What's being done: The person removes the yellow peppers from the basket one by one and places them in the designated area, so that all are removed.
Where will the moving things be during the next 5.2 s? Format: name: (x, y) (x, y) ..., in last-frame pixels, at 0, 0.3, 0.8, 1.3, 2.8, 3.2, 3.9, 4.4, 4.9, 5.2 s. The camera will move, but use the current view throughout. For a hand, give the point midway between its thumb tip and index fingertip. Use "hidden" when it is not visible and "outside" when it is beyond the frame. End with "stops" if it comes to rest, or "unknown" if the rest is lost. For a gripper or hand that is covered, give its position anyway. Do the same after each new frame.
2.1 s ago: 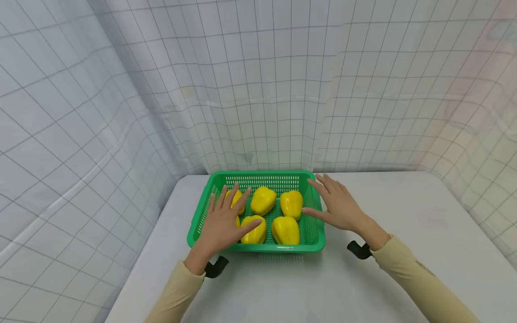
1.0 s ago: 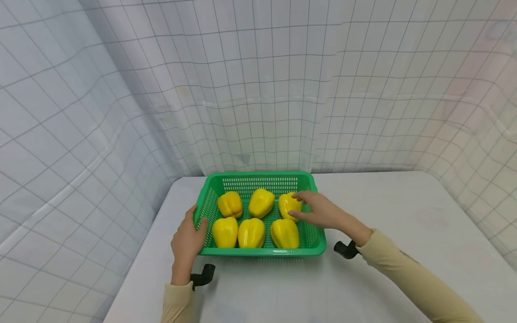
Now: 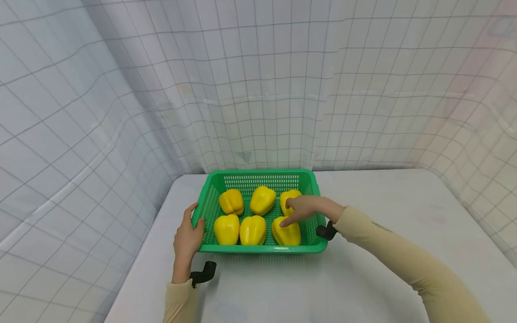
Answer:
yellow bell pepper: (286, 231) (286, 231) (286, 231) (286, 231) (289, 218) (292, 210) (304, 199) (319, 192) (330, 190) (334, 190)
right hand: (275, 216) (273, 220) (269, 221) (271, 224) (275, 207) (277, 199) (291, 188) (308, 181) (321, 179) (327, 179)

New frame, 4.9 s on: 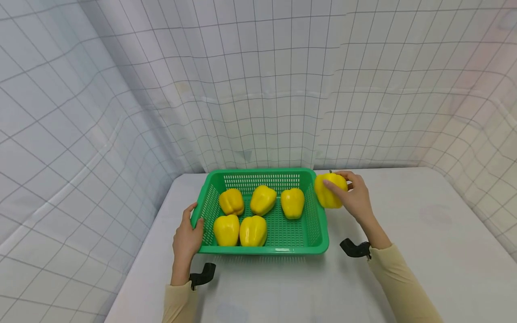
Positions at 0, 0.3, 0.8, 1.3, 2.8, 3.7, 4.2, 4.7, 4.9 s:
yellow bell pepper: (330, 190) (336, 190) (340, 190) (341, 192) stops
right hand: (322, 179) (328, 179) (331, 179) (332, 181) stops

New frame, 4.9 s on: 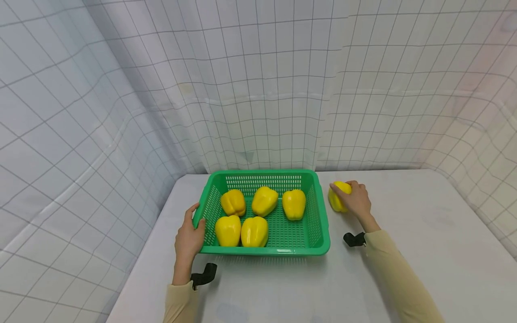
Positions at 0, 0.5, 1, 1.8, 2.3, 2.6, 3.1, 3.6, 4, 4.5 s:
right hand: (332, 185) (333, 184) (338, 181) (328, 172) (312, 173) (302, 176) (289, 183) (281, 189) (280, 193) (280, 195)

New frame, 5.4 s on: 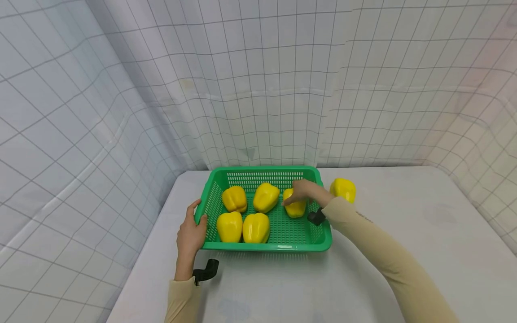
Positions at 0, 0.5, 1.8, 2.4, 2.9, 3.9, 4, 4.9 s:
yellow bell pepper: (295, 203) (294, 204) (294, 205) (292, 205) (291, 199) (295, 190) (297, 187) (322, 179)
right hand: (280, 195) (279, 197) (279, 199) (276, 196) (275, 191) (281, 180) (284, 179) (311, 170)

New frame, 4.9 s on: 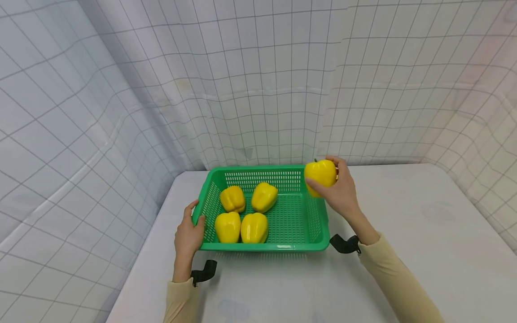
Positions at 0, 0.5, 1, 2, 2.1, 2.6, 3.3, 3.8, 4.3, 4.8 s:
yellow bell pepper: (320, 179) (338, 178) (358, 177) (371, 183) (371, 184) (369, 188) (367, 191) stops
right hand: (309, 169) (328, 169) (348, 168) (364, 174) (365, 175) (364, 179) (362, 182) stops

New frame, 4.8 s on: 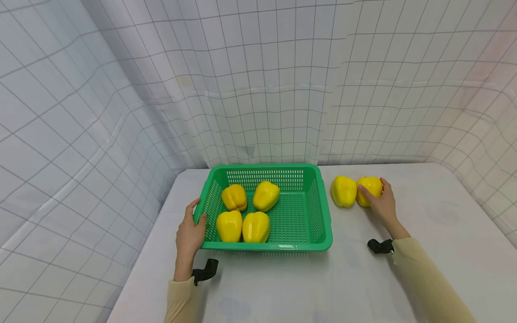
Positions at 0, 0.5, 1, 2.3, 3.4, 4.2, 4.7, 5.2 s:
right hand: (364, 182) (367, 182) (372, 176) (306, 172) (250, 209) (243, 216) stops

